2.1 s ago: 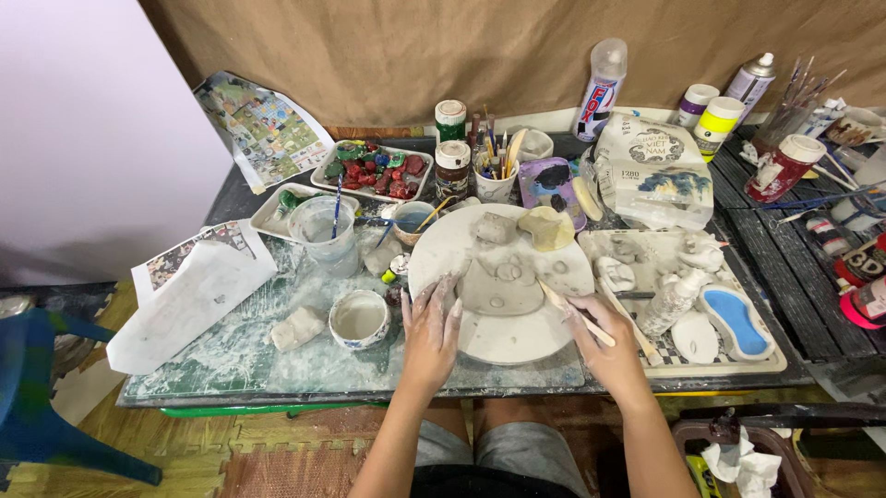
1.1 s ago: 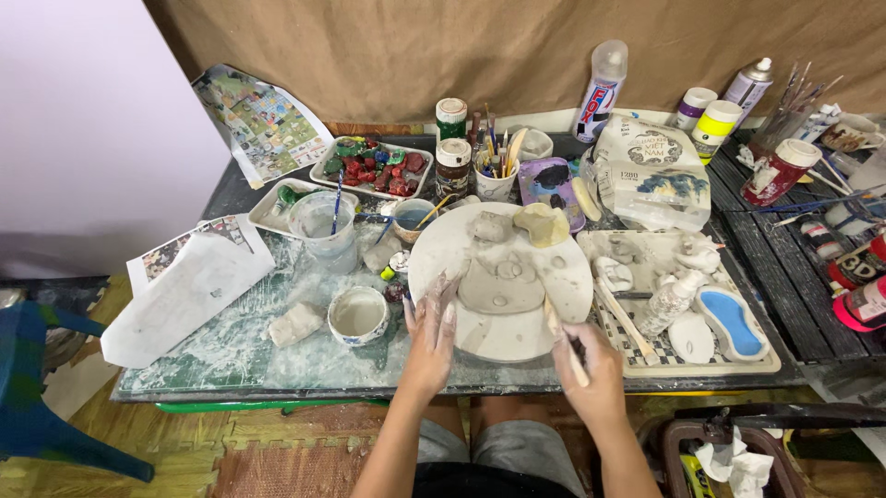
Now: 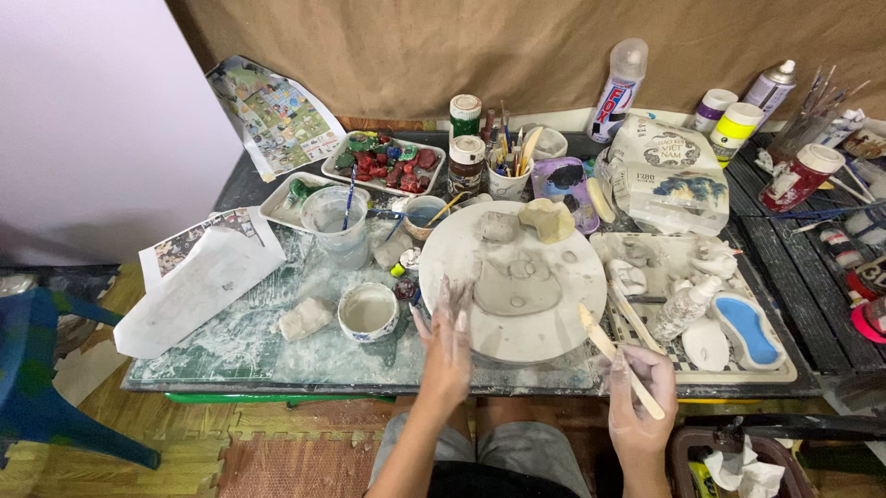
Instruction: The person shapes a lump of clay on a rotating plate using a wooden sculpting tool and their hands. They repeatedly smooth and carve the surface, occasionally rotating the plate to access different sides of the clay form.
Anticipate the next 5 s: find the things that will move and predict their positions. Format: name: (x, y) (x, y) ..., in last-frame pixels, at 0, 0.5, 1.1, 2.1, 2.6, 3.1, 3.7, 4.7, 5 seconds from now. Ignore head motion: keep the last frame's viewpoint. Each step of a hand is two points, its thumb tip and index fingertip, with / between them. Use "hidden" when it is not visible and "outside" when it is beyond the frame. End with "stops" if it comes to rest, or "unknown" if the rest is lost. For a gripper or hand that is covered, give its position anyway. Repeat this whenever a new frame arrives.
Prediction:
wooden sculpting tool: (620, 362) (499, 343) (570, 332) (552, 333) (612, 326) (594, 319) (615, 307) (616, 328) (618, 321)
left hand: (464, 323)/(453, 280) (459, 343)/(445, 296) (468, 330)/(450, 284) (458, 313)/(460, 282) (457, 313)/(461, 280) (453, 313)/(456, 282) (497, 330)/(482, 284) (495, 329)/(468, 288) (508, 323)/(489, 275)
right hand: (617, 364)/(621, 349) (495, 346)/(495, 332) (580, 347)/(571, 333) (556, 346)/(551, 331) (622, 333)/(614, 315) (617, 331)/(608, 316) (633, 332)/(635, 311) (626, 349)/(628, 330) (633, 344)/(630, 323)

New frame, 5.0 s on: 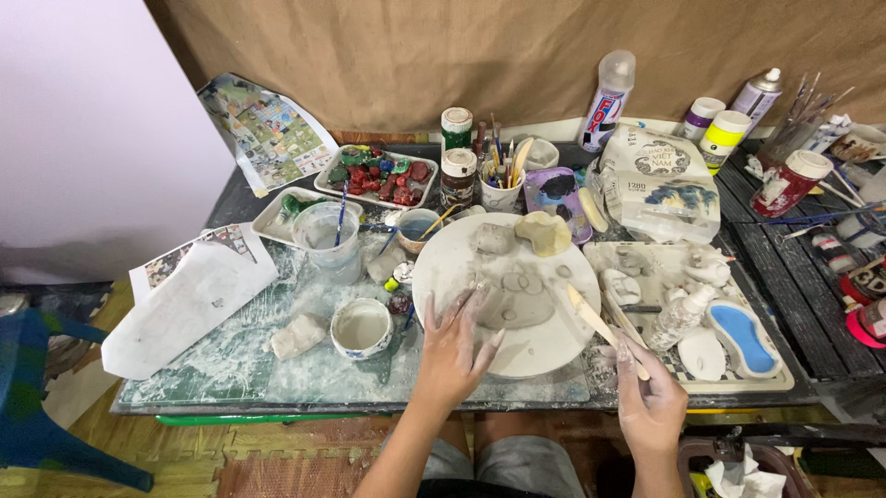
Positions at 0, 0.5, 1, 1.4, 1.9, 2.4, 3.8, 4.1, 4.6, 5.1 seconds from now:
wooden sculpting tool: (608, 333) (620, 344) (587, 327) (624, 302) (614, 296) (603, 288) (608, 303) (595, 305) (592, 345) (595, 341)
round white rotating plate: (507, 293) (502, 293) (505, 291) (505, 289) (505, 286) (506, 286) (504, 274) (505, 276) (502, 283) (505, 285)
left hand: (498, 338)/(478, 290) (455, 316)/(438, 281) (447, 315)/(433, 280) (458, 328)/(437, 294) (460, 329)/(432, 301) (435, 302)/(410, 274) (448, 308)/(442, 279) (452, 311)/(441, 282) (463, 328)/(451, 300) (476, 337)/(462, 308)
right hand: (623, 356)/(620, 334) (628, 362)/(637, 345) (595, 342)/(592, 321) (636, 311)/(628, 300) (615, 300)/(615, 283) (599, 290)/(594, 282) (599, 302)/(604, 293) (588, 309)/(592, 296) (583, 336)/(581, 333) (586, 336)/(590, 326)

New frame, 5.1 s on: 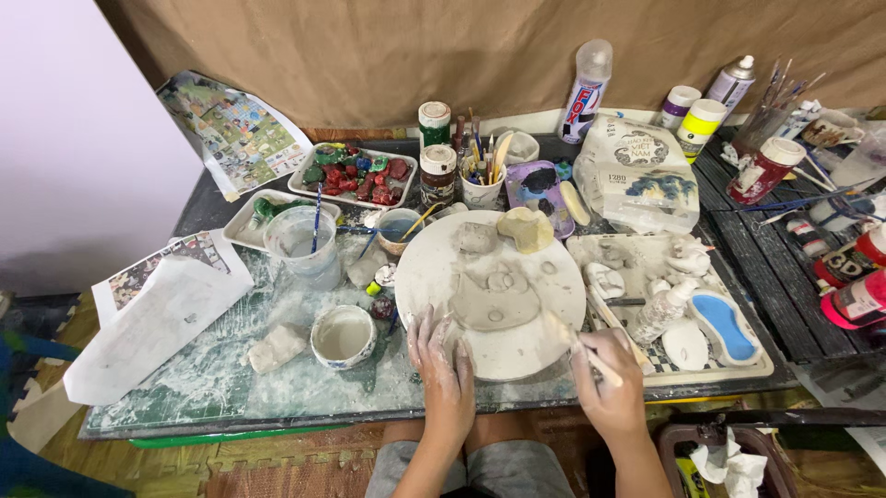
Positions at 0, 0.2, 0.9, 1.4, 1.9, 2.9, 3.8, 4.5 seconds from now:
wooden sculpting tool: (586, 350) (571, 325) (604, 326) (567, 351) (571, 350) (560, 373) (612, 361) (609, 365)
left hand: (462, 350)/(446, 321) (466, 353)/(447, 323) (445, 339)/(426, 316) (431, 335)/(417, 311) (429, 336)/(414, 313) (485, 362)/(450, 321) (481, 359)/(481, 312) (482, 363)/(481, 317)
right hand: (576, 344)/(579, 335) (568, 331)/(570, 315) (604, 339)/(602, 315) (576, 374)/(567, 351) (578, 367)/(572, 346) (556, 378)/(557, 362) (631, 367)/(620, 353) (633, 371)/(618, 357)

